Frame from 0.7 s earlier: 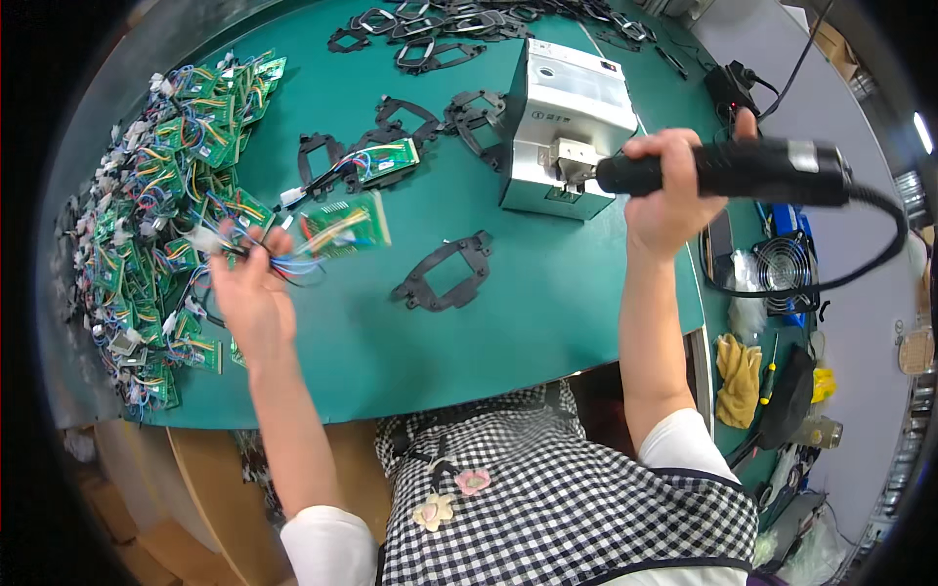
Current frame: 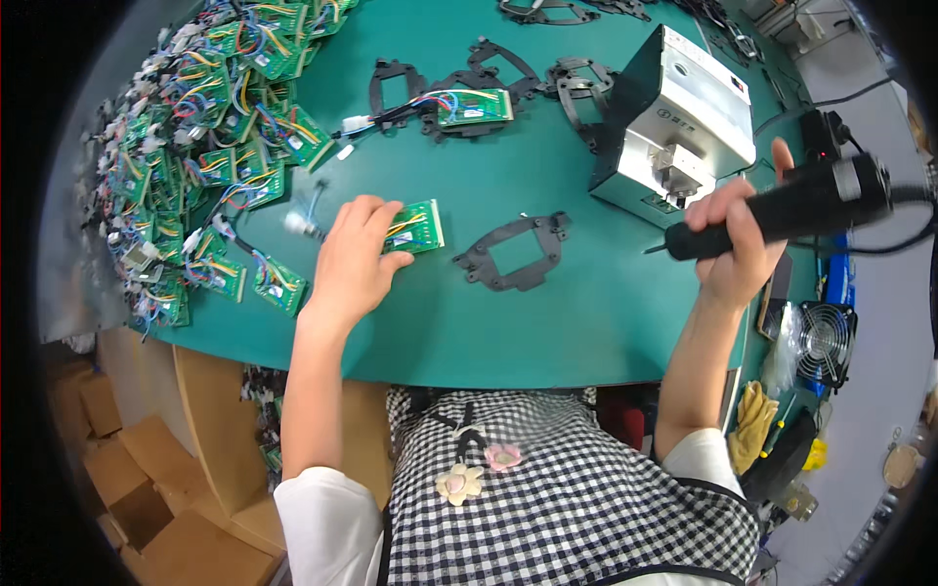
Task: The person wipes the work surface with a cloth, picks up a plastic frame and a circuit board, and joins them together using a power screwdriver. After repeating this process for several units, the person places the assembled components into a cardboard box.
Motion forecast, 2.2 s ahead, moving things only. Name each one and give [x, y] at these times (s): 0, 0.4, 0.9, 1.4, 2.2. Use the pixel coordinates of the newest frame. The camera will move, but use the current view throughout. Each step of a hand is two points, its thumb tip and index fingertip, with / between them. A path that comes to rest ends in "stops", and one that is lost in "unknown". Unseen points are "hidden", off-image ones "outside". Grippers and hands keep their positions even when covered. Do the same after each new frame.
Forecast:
green circuit board with wires: [409, 229] [528, 252] [531, 254] [545, 256] [530, 254]
black power screwdriver: [780, 211] [726, 185] [665, 136] [811, 183] [650, 179]
left hand: [408, 265]/[408, 209] [517, 286]/[506, 233] [521, 288]/[511, 236] [529, 291]/[535, 229] [514, 286]/[514, 239]
right hand: [739, 205]/[769, 141] [655, 179]/[719, 109] [562, 177]/[599, 97] [759, 151]/[805, 119] [566, 238]/[592, 161]

